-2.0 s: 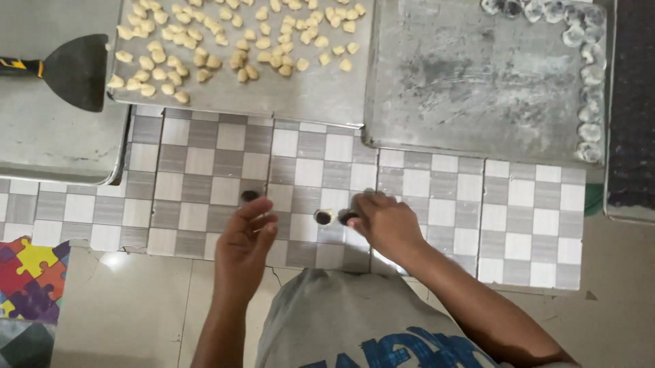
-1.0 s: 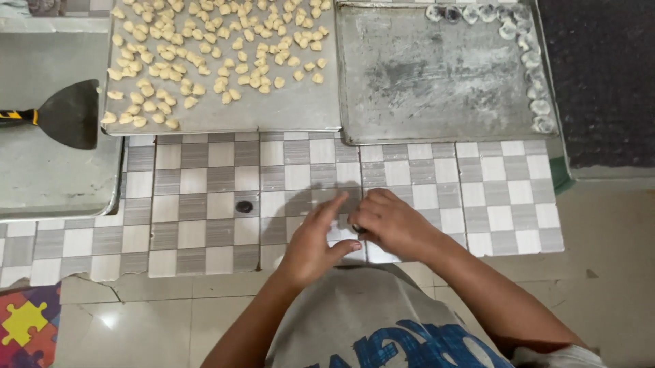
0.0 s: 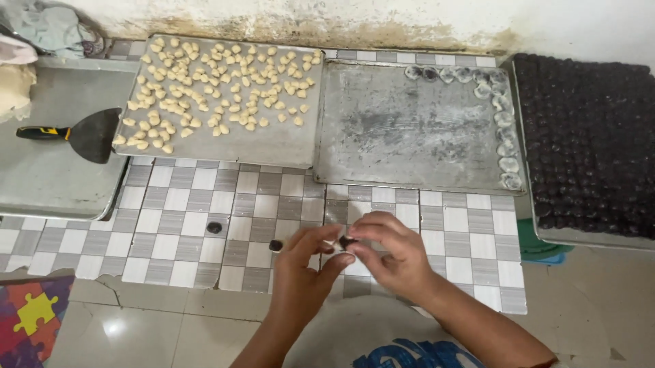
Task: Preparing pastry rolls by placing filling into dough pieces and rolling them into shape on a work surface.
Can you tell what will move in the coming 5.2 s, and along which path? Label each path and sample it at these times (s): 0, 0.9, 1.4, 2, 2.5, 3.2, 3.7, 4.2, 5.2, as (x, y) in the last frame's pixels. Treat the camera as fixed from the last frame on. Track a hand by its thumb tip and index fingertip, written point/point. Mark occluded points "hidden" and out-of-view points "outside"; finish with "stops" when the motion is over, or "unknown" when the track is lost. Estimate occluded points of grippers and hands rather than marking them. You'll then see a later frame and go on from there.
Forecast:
dough piece with dark filling: (344, 242) (337, 231) (337, 227) (340, 225) (337, 235) (376, 218) (371, 217) (370, 210) hidden
left hand: (352, 256)/(340, 229) (338, 246)/(332, 226) (328, 234)/(328, 221) (328, 260)/(323, 222) (328, 238)/(327, 226) (332, 234)/(335, 224) (323, 244)/(327, 234) (320, 242)/(325, 233) (309, 250)/(315, 237)
right hand: (348, 248)/(349, 232) (343, 236)/(341, 220) (351, 232)/(343, 213) (342, 235)/(339, 213) (331, 253)/(340, 215) (374, 221)/(380, 216) (375, 227)/(373, 214) (369, 223)/(365, 216) (335, 200)/(349, 165)

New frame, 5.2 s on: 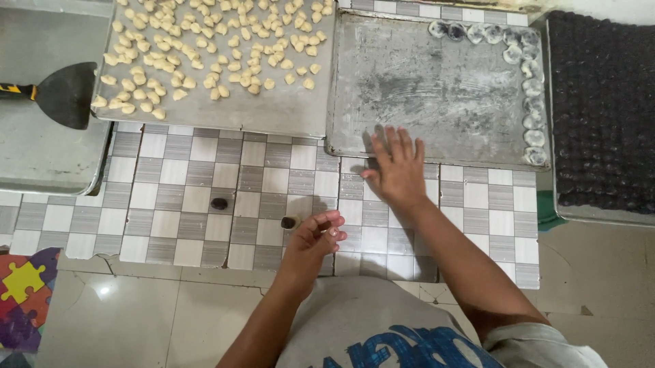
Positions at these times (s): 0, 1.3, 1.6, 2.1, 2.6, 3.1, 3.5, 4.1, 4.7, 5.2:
dough piece with dark filling: hidden (386, 193) (389, 195) (385, 197) (388, 202) (423, 11) (418, 41) (415, 34) (413, 26) (418, 32)
left hand: (335, 230)/(337, 215) (332, 221)/(333, 207) (330, 223)/(331, 208) (327, 226)/(329, 212) (310, 222)/(316, 211) (311, 203)/(312, 195) (318, 195)/(314, 190) (323, 201)/(315, 196) (320, 194)/(312, 188) (216, 190)/(208, 176)
right hand: (357, 175)/(371, 136) (392, 203)/(387, 204) (406, 190)/(400, 176) (384, 199)/(383, 181) (388, 205)/(389, 200) (433, 4)/outside (416, 54)/(421, 23) (414, 31)/(411, 16) (401, 49)/(416, 7) (367, 75)/(375, 41)

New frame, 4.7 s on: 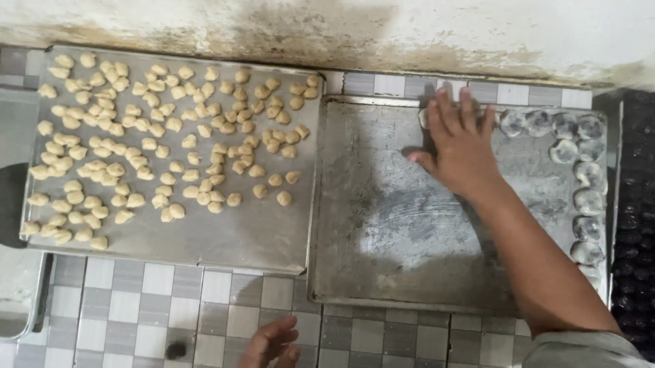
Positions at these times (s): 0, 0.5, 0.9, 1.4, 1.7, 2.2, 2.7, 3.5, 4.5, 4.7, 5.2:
left hand: (295, 348)/(290, 323) outside/(149, 352) outside outside/(254, 363) outside outside/(258, 361) outside/(250, 363) outside outside outside outside
right hand: (408, 156)/(431, 97) (352, 233)/(365, 186) outside/(264, 358) outside outside outside outside outside outside outside outside

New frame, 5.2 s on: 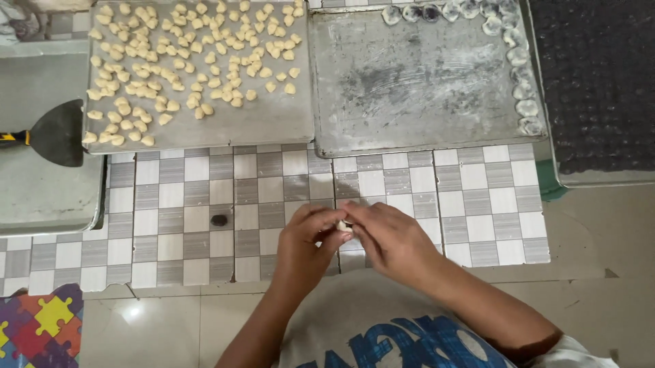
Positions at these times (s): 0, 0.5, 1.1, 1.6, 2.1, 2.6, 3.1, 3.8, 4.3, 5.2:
dough piece with dark filling: (345, 225) (349, 212) (343, 225) (351, 222) (350, 223) (376, 197) (376, 194) (376, 194) (374, 197) (342, 105)
left hand: (348, 233)/(344, 208) (346, 249)/(341, 207) (336, 218)/(347, 207) (337, 212)/(346, 210) (345, 213)/(357, 218) (324, 213)/(331, 212) (318, 206)/(324, 204) (318, 205)/(325, 203) (316, 205)/(324, 202) (171, 225)/(171, 214)
right hand: (353, 225)/(336, 207) (365, 213)/(349, 198) (348, 222)/(334, 205) (340, 243)/(352, 199) (342, 233)/(343, 217) (381, 206)/(379, 178) (374, 180)/(379, 150) (376, 200)/(389, 138) (373, 201)/(366, 194) (337, 127)/(329, 114)

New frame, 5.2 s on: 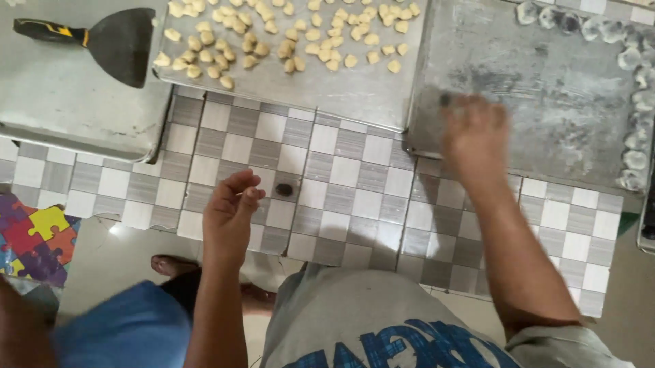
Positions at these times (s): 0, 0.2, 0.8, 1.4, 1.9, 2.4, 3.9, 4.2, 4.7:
dark filling ball: (283, 189) (283, 189) (336, 185) (339, 176) (341, 169) hidden hidden (377, 216) hidden
pale dough piece: hidden hidden hidden (204, 81) (294, 127) (375, 169) stops
pale dough piece: hidden hidden hidden hidden hidden hidden hidden (269, 128) (291, 141)
left hand: (252, 190)/(251, 176) (240, 199)/(239, 184) (210, 120)/(195, 104) (182, 65)/(198, 70) (233, 80)/(224, 76) (373, 174)/(375, 151) (199, 80)/(189, 76) (287, 124)/(286, 121) (272, 135)/(266, 115)
right hand: (446, 127)/(444, 111) (313, 189)/(307, 164) (337, 197)/(326, 180) (299, 172)/(295, 153) (369, 176)/(369, 154) (389, 130)/(411, 111) (339, 199)/(346, 189) (376, 224)/(375, 209) (284, 126)/(299, 95)

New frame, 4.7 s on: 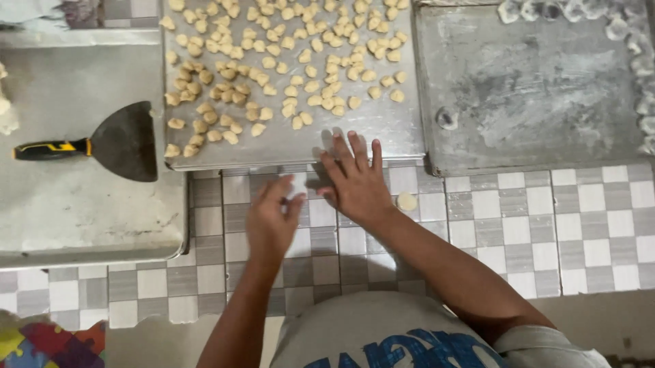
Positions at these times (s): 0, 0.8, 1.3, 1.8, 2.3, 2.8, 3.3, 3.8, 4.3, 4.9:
pale dough piece: (321, 196) (353, 203) stops
pale dough piece: (190, 150) (196, 156) (324, 182) (436, 205) stops
pale dough piece: (172, 150) (172, 150) (172, 150) (172, 150) (172, 150) (179, 143) (185, 136) hidden hidden (408, 216)
left hand: (304, 196)/(293, 178) (198, 162)/(193, 161) (277, 214)/(286, 188) (171, 171)/(159, 151) (168, 162)/(155, 144) (177, 152)/(176, 156) (204, 134)/(185, 135) (392, 177)/(386, 174) (474, 208)/(461, 189) (416, 219)/(406, 216)
right hand: (315, 187)/(321, 152) (389, 219)/(385, 188) (436, 212)/(427, 194) (449, 179)/(458, 158) (432, 168)/(451, 130) (438, 166)/(462, 134) (537, 216)/(510, 191) (543, 214)/(537, 195) (498, 171)/(504, 142) (432, 179)/(439, 137)

